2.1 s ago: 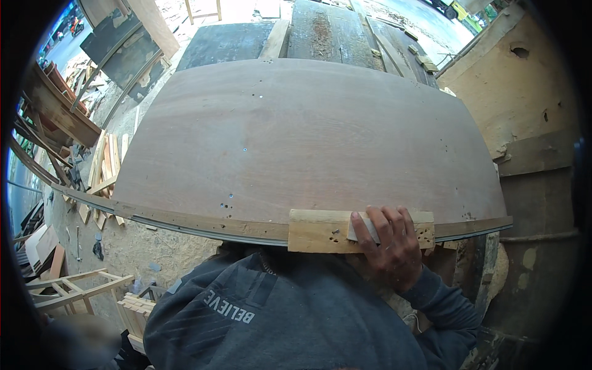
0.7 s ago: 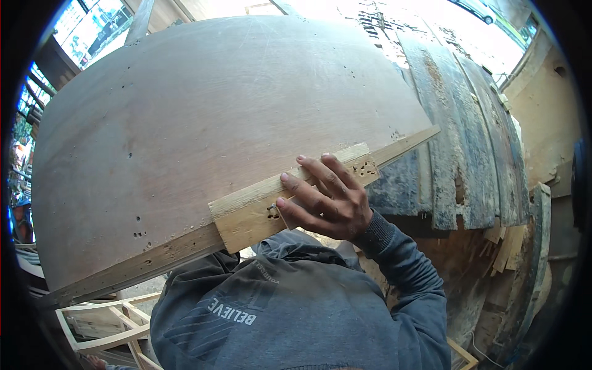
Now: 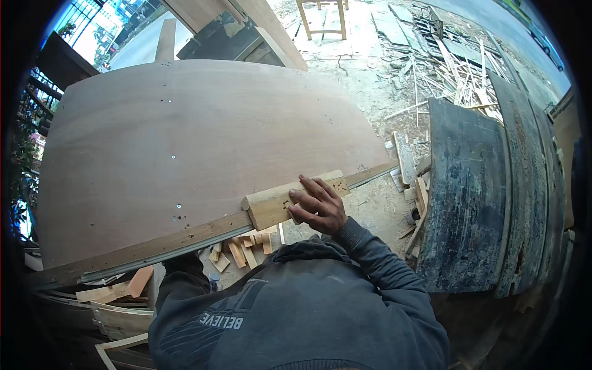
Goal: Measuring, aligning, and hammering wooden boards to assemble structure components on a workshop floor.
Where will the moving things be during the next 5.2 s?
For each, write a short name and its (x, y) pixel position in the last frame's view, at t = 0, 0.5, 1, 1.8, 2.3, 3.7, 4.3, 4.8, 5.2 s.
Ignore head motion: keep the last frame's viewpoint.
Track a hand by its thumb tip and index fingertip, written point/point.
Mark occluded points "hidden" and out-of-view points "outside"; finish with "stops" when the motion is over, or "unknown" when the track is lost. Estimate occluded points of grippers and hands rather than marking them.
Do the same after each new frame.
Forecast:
large plywood panel with wooden frame: (199, 153) (223, 51) (239, 39) (246, 54) (241, 55) (303, 92) stops
small pale wood block: (296, 212) (283, 130) (271, 96) (265, 100) (290, 107) (446, 304) (465, 265) stops
left hand: (168, 156)/(180, 135) (191, 74)/(197, 75) (208, 65)/(215, 69) (220, 76)/(227, 80) (215, 83)/(222, 85) (333, 157)/(328, 158) (375, 263)/(371, 260) (405, 313)/(396, 309) (435, 352)/(439, 341)
right hand: (297, 214)/(289, 207) (282, 142)/(278, 130) (272, 106)/(268, 95) (268, 110)/(269, 107) (289, 115)/(291, 118) (445, 303)/(446, 304) (464, 284)/(466, 281) (422, 356)/(422, 354) (427, 348)/(428, 347)

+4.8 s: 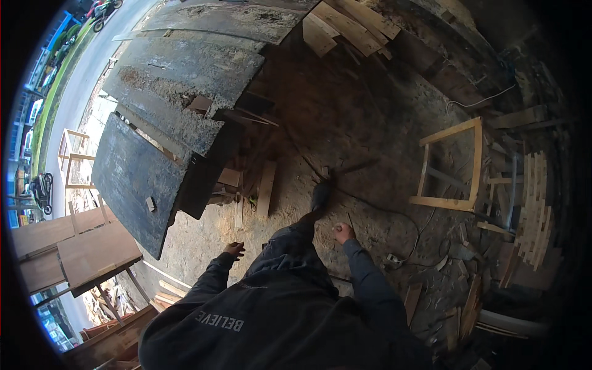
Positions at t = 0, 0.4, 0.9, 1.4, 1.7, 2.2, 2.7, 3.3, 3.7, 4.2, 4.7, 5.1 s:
wooden-handled claw hammer: (352, 169) (352, 169) (344, 176) (368, 167) (392, 150) (403, 107) (396, 75) (401, 101) (394, 111) (414, 101) (444, 121) (423, 80)
long dark plywood plank with wooden batten: hidden (244, 98) (244, 98) (244, 98) (240, 107) (257, 100) (317, 130) (432, 189) (442, 198) (439, 120) (525, 112) (518, 121)
left hand: (243, 242)/(243, 245) (317, 218)/(312, 204) (332, 209)/(317, 198) (248, 113)/(255, 118) (241, 122)/(243, 128) (261, 135)/(270, 135) (372, 207)/(380, 207) (499, 266)/(504, 268) (511, 274)/(513, 274) (433, 199)/(441, 194) (476, 145)/(482, 150) (473, 147)/(480, 151)
right hand: (332, 226)/(334, 224) (362, 196)/(364, 193) (353, 172)/(352, 168) (378, 179)/(381, 173) (398, 165)/(404, 165) (414, 123)/(419, 122) (409, 86)/(413, 86) (407, 107)/(413, 107) (396, 115)/(403, 117) (419, 105)/(424, 107) (443, 125)/(445, 127) (438, 96)/(432, 94)

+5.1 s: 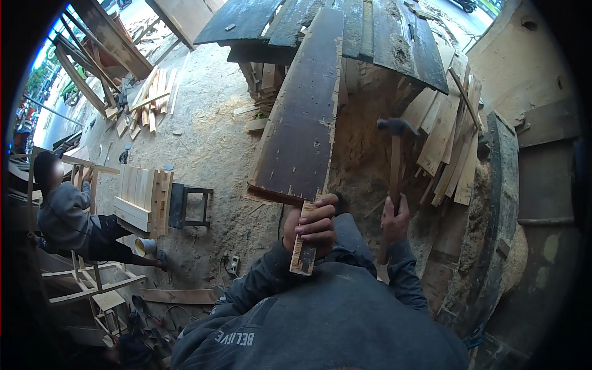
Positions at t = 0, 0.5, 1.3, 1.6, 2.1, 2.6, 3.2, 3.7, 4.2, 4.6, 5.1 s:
wooden-handled claw hammer: (395, 176) (377, 133) (367, 146) (373, 158) (366, 165) (320, 144) (338, 159) (336, 62) (327, 70) (330, 68) (406, 88)
long dark plywood plank with wooden batten: (307, 104) (306, 108) (308, 111) (305, 110) (315, 127) (295, 164) (298, 149) (304, 156) (304, 159) (307, 158) (296, 103)
left hand: (317, 193)/(316, 203) (314, 196)/(316, 208) (310, 200)/(315, 213) (302, 200)/(311, 215) (284, 222)/(298, 240) (250, 295)/(261, 298) (268, 220)/(268, 229) (273, 235)/(270, 245) (274, 234)/(271, 243) (275, 235)/(271, 246) (278, 129)/(272, 138)
right hand: (389, 202)/(390, 199) (372, 174)/(378, 166) (370, 177)/(377, 171) (369, 177)/(366, 181) (360, 163)/(357, 169) (319, 129)/(308, 133) (330, 164)/(336, 166) (335, 76)/(340, 75) (331, 81)/(338, 79) (334, 81)/(341, 79) (399, 96)/(401, 98)

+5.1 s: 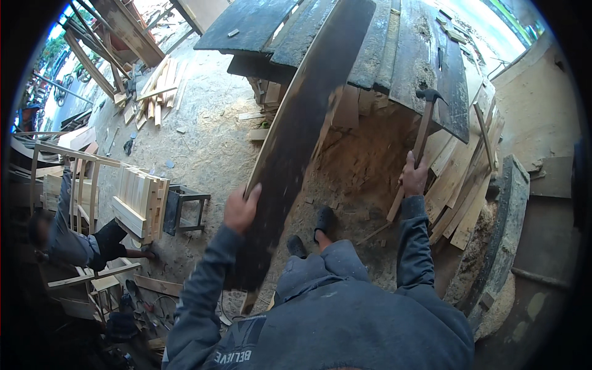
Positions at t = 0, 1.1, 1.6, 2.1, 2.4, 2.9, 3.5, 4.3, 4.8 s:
wooden-handled claw hammer: (420, 143) (322, 70) (293, 48) (289, 59) (286, 66) (284, 47) stops
long dark plywood plank with wooden batten: (296, 129) (351, 20) stops
green tape measure: hidden (264, 125) (264, 125) (264, 125) (260, 121) (278, 143) (392, 187) (446, 182) (460, 130)
left hand: (259, 187)/(254, 191) (248, 183)/(254, 189) (246, 135)/(248, 140) (262, 129)/(260, 129) (267, 121)/(266, 124) (277, 139)/(280, 146) (381, 206)/(375, 201) (337, 63)/(315, 44) (343, 76)/(321, 56)
right hand: (409, 153)/(412, 151) (321, 86)/(326, 68) (294, 68)/(302, 51) (285, 61)/(296, 43) (288, 63)/(299, 46) (310, 106)/(307, 110) (396, 180)/(388, 183) (451, 176)/(442, 180) (463, 125)/(456, 131)

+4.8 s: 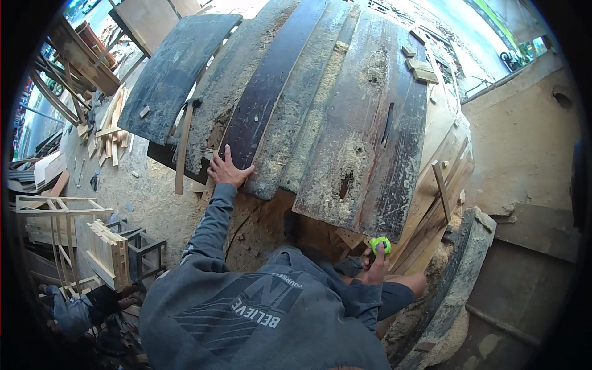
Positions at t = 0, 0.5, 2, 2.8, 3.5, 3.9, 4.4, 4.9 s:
long dark plywood plank with wooden batten: (270, 74) (270, 74) (281, 51) (274, 61) (264, 67) (268, 57) (266, 55) (254, 68)
green tape measure: (380, 245) (369, 222) (431, 136) (421, 125) (415, 119) (411, 117) (407, 115) (403, 114)
left hand: (251, 169)/(225, 146) (254, 177)/(225, 154) (282, 101)/(256, 81) (271, 104)/(242, 88) (260, 106)/(235, 90) (255, 105)/(233, 88) stops
right hand: (383, 245)/(372, 248) (366, 220)/(364, 218) (427, 140)/(424, 133) (420, 128)/(416, 122) (415, 124)/(411, 118) (407, 121)/(405, 115) (404, 118)/(402, 114) (404, 118)/(400, 112)

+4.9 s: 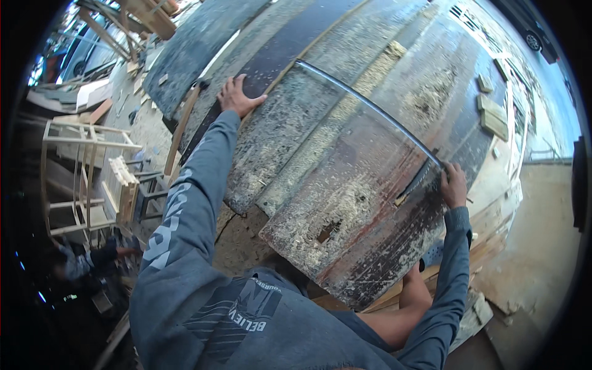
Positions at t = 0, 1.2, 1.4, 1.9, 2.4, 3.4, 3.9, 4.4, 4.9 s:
long dark plywood plank with wooden batten: (278, 54) (288, 43) (281, 43) (101, 71) (163, 32) (254, 134) (228, 105) (254, 90) (236, 99)
green tape measure: (445, 168) (443, 167) (457, 174) (356, 226) stops
left hand: (264, 97)/(242, 75) (260, 95)/(239, 74) (258, 96)/(236, 73) (67, 128)/(50, 94) unknown
right hand: (445, 173)/(445, 163) (440, 171)/(441, 162) (452, 174)/(461, 158) (330, 193)/(344, 156) (171, 70)/(216, 59) (280, 128)/(283, 142) (289, 187)/(292, 188) (316, 236)/(320, 231) (267, 219)/(266, 204)

